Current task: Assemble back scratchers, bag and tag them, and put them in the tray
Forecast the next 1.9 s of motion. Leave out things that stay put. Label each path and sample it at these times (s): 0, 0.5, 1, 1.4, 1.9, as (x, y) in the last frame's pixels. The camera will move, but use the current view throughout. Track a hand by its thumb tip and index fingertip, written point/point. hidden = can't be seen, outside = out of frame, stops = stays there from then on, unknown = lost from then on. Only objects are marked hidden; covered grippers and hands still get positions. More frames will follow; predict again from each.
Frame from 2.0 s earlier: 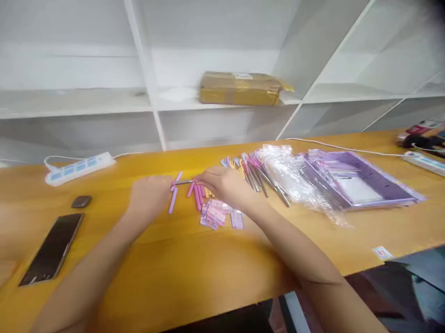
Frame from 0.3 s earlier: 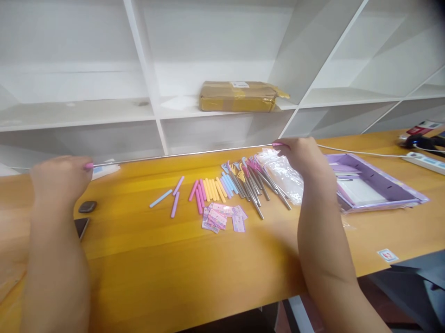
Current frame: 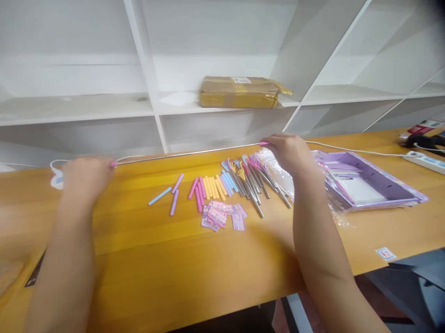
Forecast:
pink telescopic back scratcher: (188, 154) (182, 182) (185, 185) (185, 185) (188, 167)
left hand: (108, 165)/(106, 173) (168, 188)/(169, 194) (169, 188)/(168, 196) (169, 187)/(168, 195) (147, 171)/(146, 180)
right hand: (263, 144)/(258, 145) (211, 178)/(207, 183) (211, 184)/(207, 187) (215, 184)/(211, 186) (234, 160)/(237, 166)

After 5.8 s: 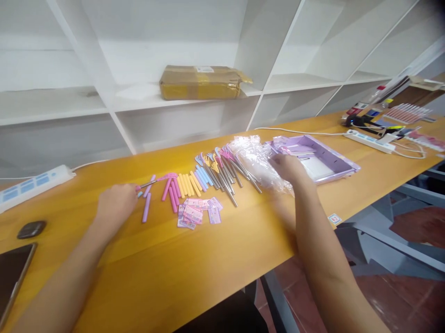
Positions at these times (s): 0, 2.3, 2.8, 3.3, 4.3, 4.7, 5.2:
pink telescopic back scratcher: (145, 185) hidden (139, 174) (164, 164) (162, 187) (161, 193) (155, 192)
clear plastic sleeve bag: hidden (131, 144) (134, 167) (143, 177) (74, 171) (80, 176) (89, 173)
right hand: (271, 161)/(272, 167) (161, 158)/(170, 162) (142, 179)/(148, 184) (161, 153)/(162, 162) (165, 191)/(177, 208) (160, 196)/(169, 212) (155, 194)/(148, 186)

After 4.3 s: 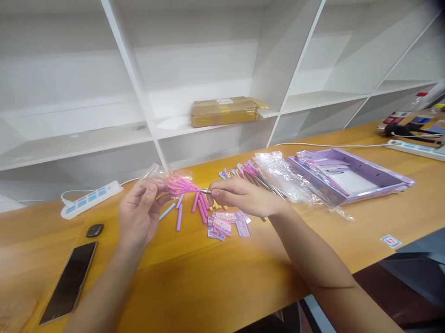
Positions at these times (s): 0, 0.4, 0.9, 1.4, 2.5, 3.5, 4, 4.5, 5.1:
pink telescopic back scratcher: (207, 191) (205, 196) (199, 196) (192, 199) (169, 188) (161, 180) (165, 177) (162, 176) (158, 174)
clear plastic sleeve bag: (157, 178) (158, 181) (163, 180) (163, 180) (131, 168) (147, 170) (158, 170) (156, 170) (154, 168)
left hand: (157, 184)/(160, 190) (165, 186)/(165, 181) (170, 186)/(176, 186) (187, 193)/(190, 194) (188, 192)/(188, 193) (192, 196)/(193, 197) (198, 200)/(195, 204) (197, 201)/(194, 207) (191, 197)/(188, 202)
right hand: (210, 193)/(219, 209) (207, 198)/(211, 212) (201, 197)/(193, 192) (195, 201)/(190, 181) unknown

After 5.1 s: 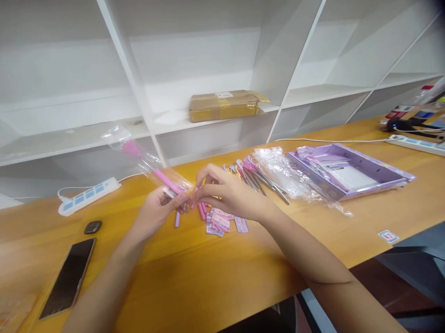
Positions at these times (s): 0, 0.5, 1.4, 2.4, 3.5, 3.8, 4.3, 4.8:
pink telescopic back scratcher: (154, 171) (166, 172) (165, 178) (162, 176) (163, 179) (167, 175) (185, 229) (190, 233)
clear plastic sleeve bag: (149, 165) (158, 165) (159, 171) (151, 165) (148, 166) (155, 163) (178, 217) (184, 223)
left hand: (188, 195)/(186, 199) (188, 194)/(192, 195) (190, 191)/(188, 185) (200, 205)/(192, 198) (198, 204)/(199, 201) (195, 202)/(195, 200) (199, 258)/(202, 257) (203, 264)/(204, 261)
right hand: (201, 200)/(195, 202) (196, 195)/(196, 195) (214, 196)/(198, 194) (193, 198)/(188, 195) (192, 197)/(203, 208) (195, 190)/(205, 204) (207, 256)/(214, 260) (209, 263)/(216, 268)

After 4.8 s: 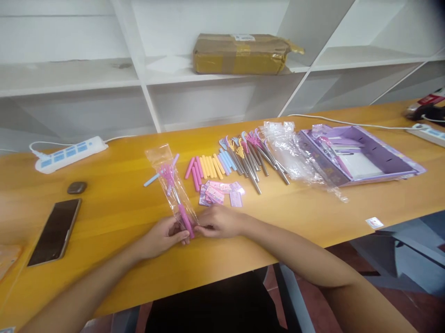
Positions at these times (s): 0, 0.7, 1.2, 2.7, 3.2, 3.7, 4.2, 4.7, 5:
pink telescopic back scratcher: (179, 203) (192, 234) (191, 255) (200, 277) stops
clear plastic sleeve bag: (174, 192) (185, 227) (187, 252) (193, 264) stops
small pink label card: hidden hidden hidden (213, 185) (195, 201) (191, 208) (193, 210) (192, 213) (192, 217)
left hand: (190, 232)/(192, 230) (178, 221)/(181, 218) (173, 207)/(172, 202) (171, 209)/(182, 202) (166, 208)/(188, 201) stops
right hand: (197, 232)/(204, 236) (189, 224)/(194, 229) (202, 206)/(208, 209) (218, 181)/(219, 184) (201, 200)/(202, 200) (199, 204)/(194, 204) (200, 205)/(191, 207) (199, 209)/(189, 208) (200, 211)/(189, 211)

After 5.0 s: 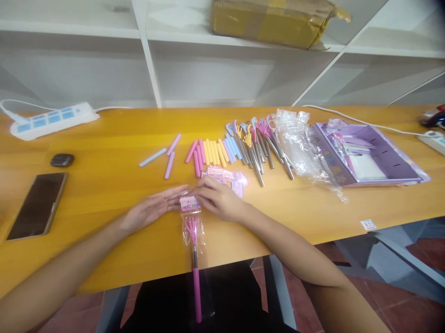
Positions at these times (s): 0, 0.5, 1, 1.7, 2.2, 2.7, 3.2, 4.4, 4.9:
pink telescopic back scratcher: (195, 266) (195, 266) (195, 266) (195, 266) (194, 265) (194, 266) (192, 266) (314, 147) (345, 152)
clear plastic sleeve bag: (196, 262) (196, 262) (196, 262) (196, 259) (194, 259) (194, 260) (190, 261) (328, 132) (343, 145)
small pink label card: (190, 203) (189, 204) (189, 204) (189, 203) (187, 204) (188, 203) (188, 208) (368, 78) (338, 123)
left hand: (165, 194)/(188, 188) (164, 194)/(187, 187) (164, 194)/(188, 186) (184, 215)/(181, 197) (183, 215)/(186, 208) (182, 211)/(182, 203) (183, 212)/(183, 205) (168, 204)/(183, 205) (170, 204)/(183, 210)
right hand: (199, 198)/(188, 197) (198, 200)/(189, 198) (200, 196)/(194, 193) (196, 195)/(192, 195) (193, 209)/(190, 207) (186, 209)/(185, 192) (192, 210)/(182, 197) (307, 149)/(312, 153) (346, 142)/(352, 144)

